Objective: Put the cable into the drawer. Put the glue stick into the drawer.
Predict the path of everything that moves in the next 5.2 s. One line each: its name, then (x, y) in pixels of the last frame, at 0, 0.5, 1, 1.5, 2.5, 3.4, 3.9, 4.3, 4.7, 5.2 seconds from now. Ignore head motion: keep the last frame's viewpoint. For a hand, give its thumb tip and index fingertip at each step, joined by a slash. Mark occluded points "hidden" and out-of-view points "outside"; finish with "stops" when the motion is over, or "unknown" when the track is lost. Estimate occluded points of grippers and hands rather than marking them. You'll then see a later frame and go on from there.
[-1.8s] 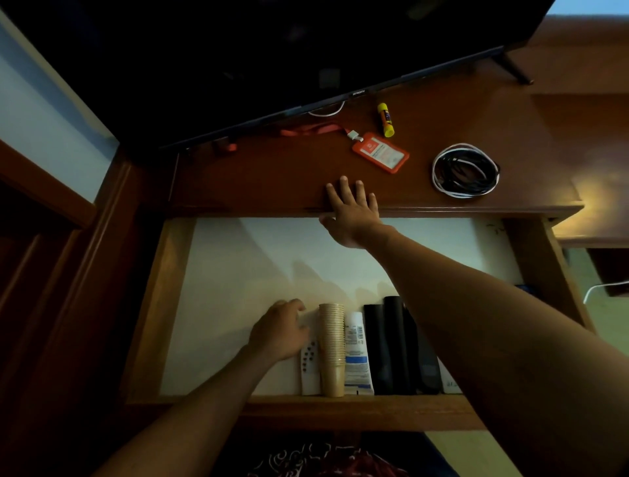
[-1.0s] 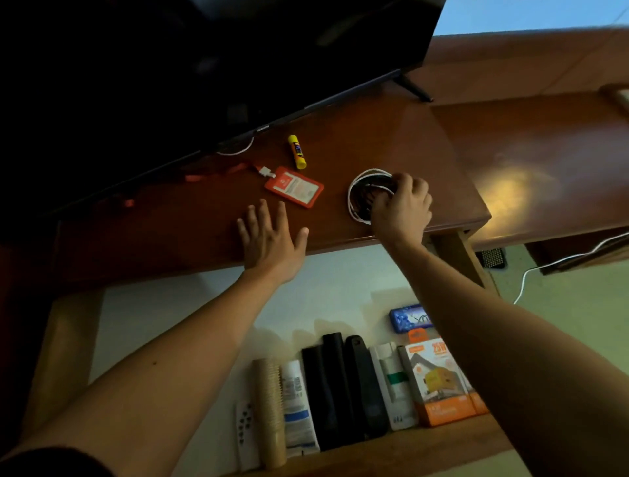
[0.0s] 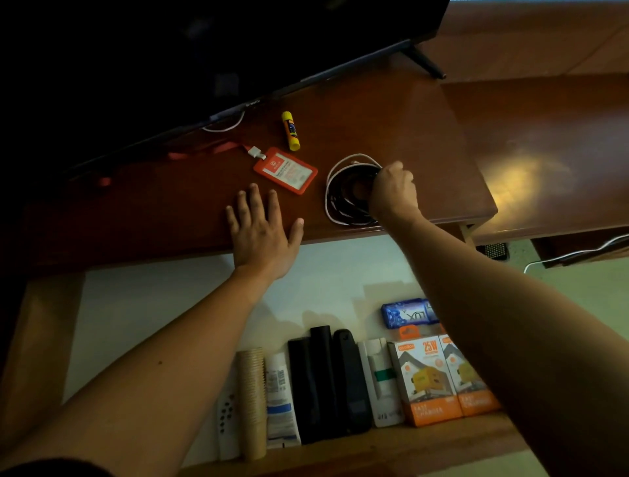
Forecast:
coiled black and white cable: (354, 192) (363, 195) (362, 229) (348, 294) (353, 292) stops
yellow glue stick: (291, 131) (291, 131) (291, 131) (291, 131) (291, 131) (298, 143) (302, 298) (294, 317) (298, 326) (306, 324)
left hand: (298, 218)/(269, 192) (298, 219)/(268, 193) (298, 220)/(268, 193) (298, 220)/(268, 193) (275, 205)/(240, 173) stops
right hand: (376, 188)/(390, 171) (388, 192)/(400, 177) (396, 230)/(396, 221) (376, 290)/(373, 280) (327, 191)/(334, 195) (309, 151)/(307, 154) (321, 315)/(310, 296) (310, 321)/(300, 305) (315, 331)/(303, 311) (295, 232)/(295, 224)

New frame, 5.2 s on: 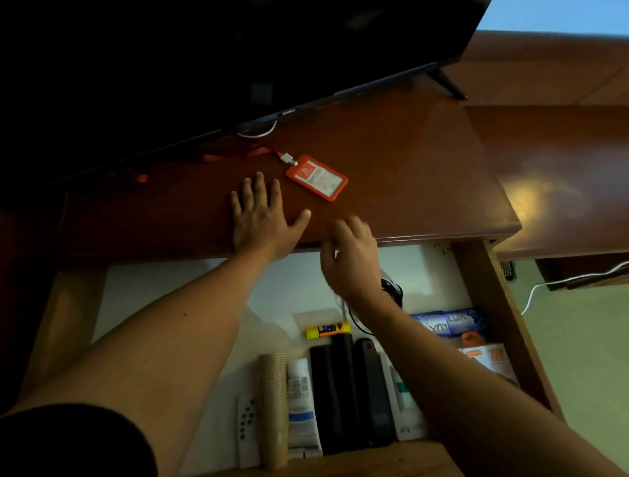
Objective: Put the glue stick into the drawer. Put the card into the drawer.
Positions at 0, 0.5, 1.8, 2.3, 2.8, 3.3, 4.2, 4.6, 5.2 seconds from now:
red card holder with lanyard: (316, 177) (314, 173) (339, 288) (354, 227) (383, 307) (370, 260) (364, 291) (366, 306) (345, 323)
left hand: (306, 210)/(272, 179) (306, 210)/(273, 179) (314, 259)/(318, 253) (339, 267)/(352, 277) (374, 279)/(375, 272) (354, 288)/(368, 296) (371, 295)/(345, 256) (365, 295)/(352, 281) (337, 309)/(329, 286)
right hand: (331, 237)/(329, 229) (317, 184)/(333, 168) (363, 263)/(343, 259) (382, 239)/(375, 218) (405, 280)/(391, 271) (397, 263)/(391, 246) (384, 286)/(377, 270) (380, 318)/(374, 287) (347, 326)/(344, 320)

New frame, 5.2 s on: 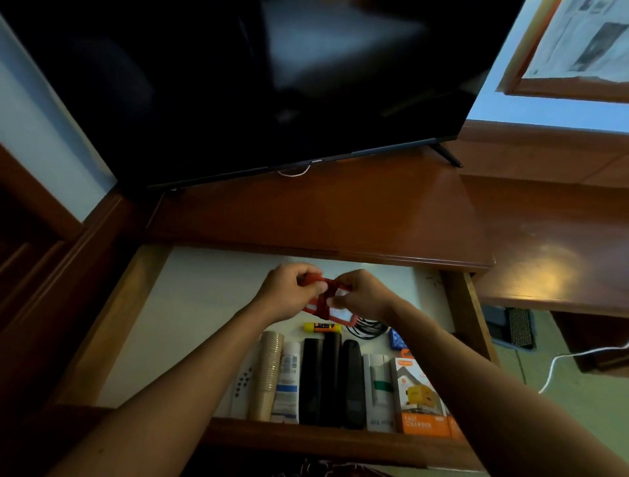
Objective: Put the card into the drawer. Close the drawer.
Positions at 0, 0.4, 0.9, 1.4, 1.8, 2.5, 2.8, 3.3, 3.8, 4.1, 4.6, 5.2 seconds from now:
red card holder with lanyard: (330, 300) (313, 301) (304, 290) (302, 297) (301, 302) (302, 305) (303, 304) (308, 308) stops
left hand: (324, 282)/(322, 268) (281, 288)/(276, 270) (282, 235)/(273, 212) (282, 235)/(275, 217) (282, 236)/(275, 217) (282, 236)/(275, 216) (279, 241)/(272, 220) (270, 290)/(268, 265) (253, 395)/(254, 371) (257, 441)/(254, 400) (264, 451)/(253, 376) (268, 438)/(242, 358)
right hand: (330, 299)/(329, 296) (319, 301)/(320, 302) (312, 289)/(312, 291) (317, 311)/(309, 300) (308, 313)/(304, 297) (305, 318)/(305, 303) (312, 317)/(312, 299) (329, 317)/(328, 297) (334, 410)/(339, 385) (333, 437)/(345, 421) (322, 463)/(341, 399) (325, 446)/(352, 383)

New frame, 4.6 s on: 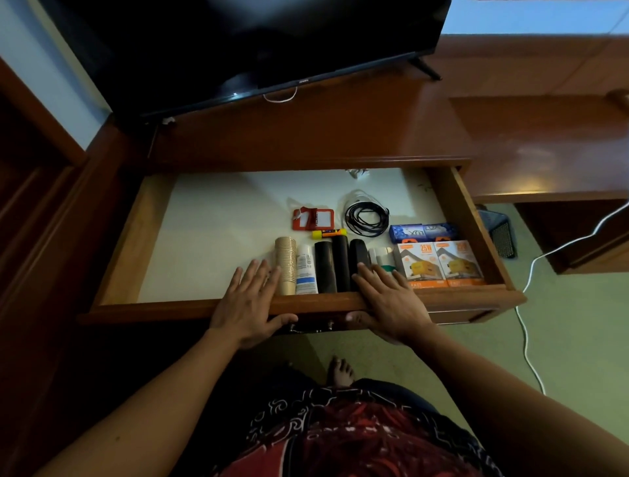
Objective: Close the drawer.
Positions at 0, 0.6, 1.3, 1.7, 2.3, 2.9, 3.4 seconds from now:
wooden drawer: (303, 242) (301, 238) (301, 197) (301, 183) (303, 178) (303, 173) (302, 173)
left hand: (296, 312)/(276, 262) (298, 303)/(263, 248) (294, 222)/(263, 179) (293, 195)/(273, 135) (293, 172)/(275, 133) (292, 167)/(274, 137) (283, 164)/(276, 130)
right hand: (348, 313)/(355, 273) (348, 303)/(363, 260) (333, 224)/(357, 183) (333, 199)/(347, 135) (328, 173)/(341, 133) (329, 171)/(343, 136) (329, 164)/(341, 128)

